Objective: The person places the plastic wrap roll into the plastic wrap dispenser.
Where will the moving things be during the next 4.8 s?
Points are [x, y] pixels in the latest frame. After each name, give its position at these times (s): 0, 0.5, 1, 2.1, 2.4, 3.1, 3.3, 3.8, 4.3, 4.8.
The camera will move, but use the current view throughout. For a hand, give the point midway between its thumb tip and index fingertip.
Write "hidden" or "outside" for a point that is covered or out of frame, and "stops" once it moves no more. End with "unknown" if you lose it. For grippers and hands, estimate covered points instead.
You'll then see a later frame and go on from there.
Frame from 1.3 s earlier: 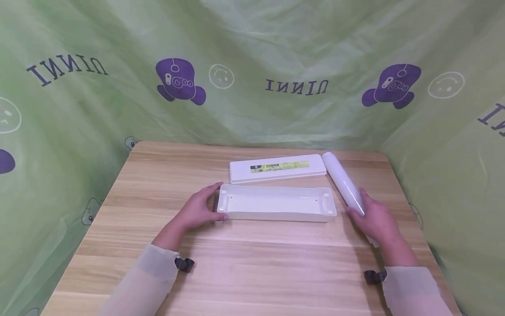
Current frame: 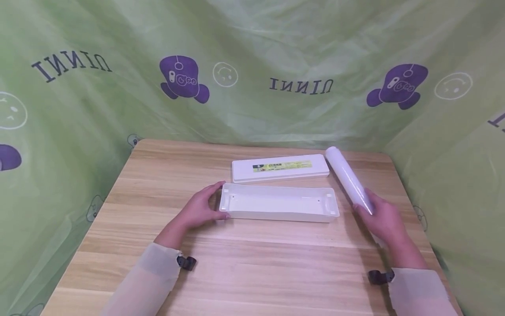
white plastic wrap roll: [350, 180] [348, 177] [347, 176] [338, 175] [332, 173] [324, 173] [322, 173] [315, 173] [311, 173] [306, 174]
right hand: [364, 197] [364, 194] [364, 193] [358, 191] [354, 189] [346, 188] [344, 188] [339, 188] [335, 189] [330, 189]

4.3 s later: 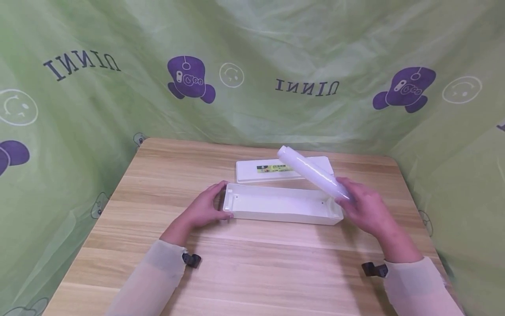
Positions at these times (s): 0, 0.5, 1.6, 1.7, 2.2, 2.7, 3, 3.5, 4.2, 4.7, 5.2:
white plastic wrap roll: [316, 175] [310, 176] [300, 179] [299, 180] [293, 182] [286, 186] [283, 188] [280, 192] [276, 195] [273, 199] [275, 201]
right hand: [340, 191] [334, 191] [325, 193] [324, 193] [318, 195] [312, 197] [309, 198] [304, 200] [298, 202] [295, 204] [295, 205]

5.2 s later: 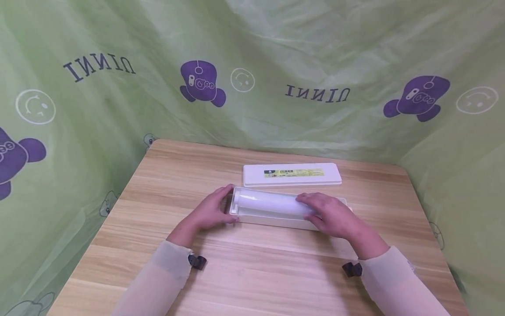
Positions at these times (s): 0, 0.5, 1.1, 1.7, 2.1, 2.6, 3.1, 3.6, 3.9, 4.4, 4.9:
right hand: [302, 210] [300, 211] [299, 210] [298, 211] [300, 212] [304, 211] [308, 210] [311, 210] [318, 211] [331, 214] [339, 212]

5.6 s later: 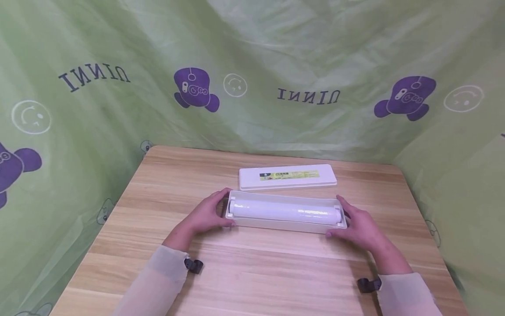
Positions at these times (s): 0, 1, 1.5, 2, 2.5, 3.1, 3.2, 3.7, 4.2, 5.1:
left hand: [235, 209] [231, 206] [230, 196] [229, 188] [228, 183] [228, 182] [229, 181] [233, 178] unknown

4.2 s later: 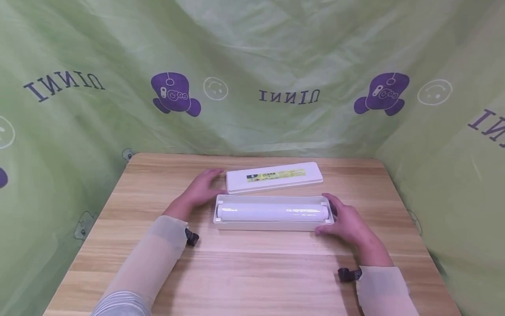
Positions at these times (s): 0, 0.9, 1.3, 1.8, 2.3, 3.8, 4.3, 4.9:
right hand: [321, 213] [321, 212] [321, 212] [321, 212] [320, 212] [320, 213] [322, 210] [322, 192]

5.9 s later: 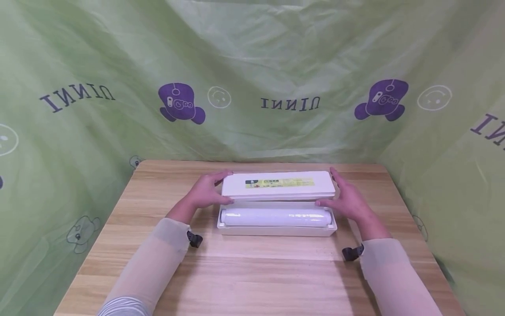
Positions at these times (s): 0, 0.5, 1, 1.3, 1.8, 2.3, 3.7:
white dispenser lid with yellow-green label: [278, 184] [278, 187] [279, 190] [278, 192] [279, 195] [280, 200] [278, 208]
left hand: [232, 188] [232, 190] [231, 192] [231, 195] [230, 199] [231, 202] [227, 211]
right hand: [326, 185] [324, 189] [326, 191] [326, 194] [327, 198] [328, 203] [327, 212]

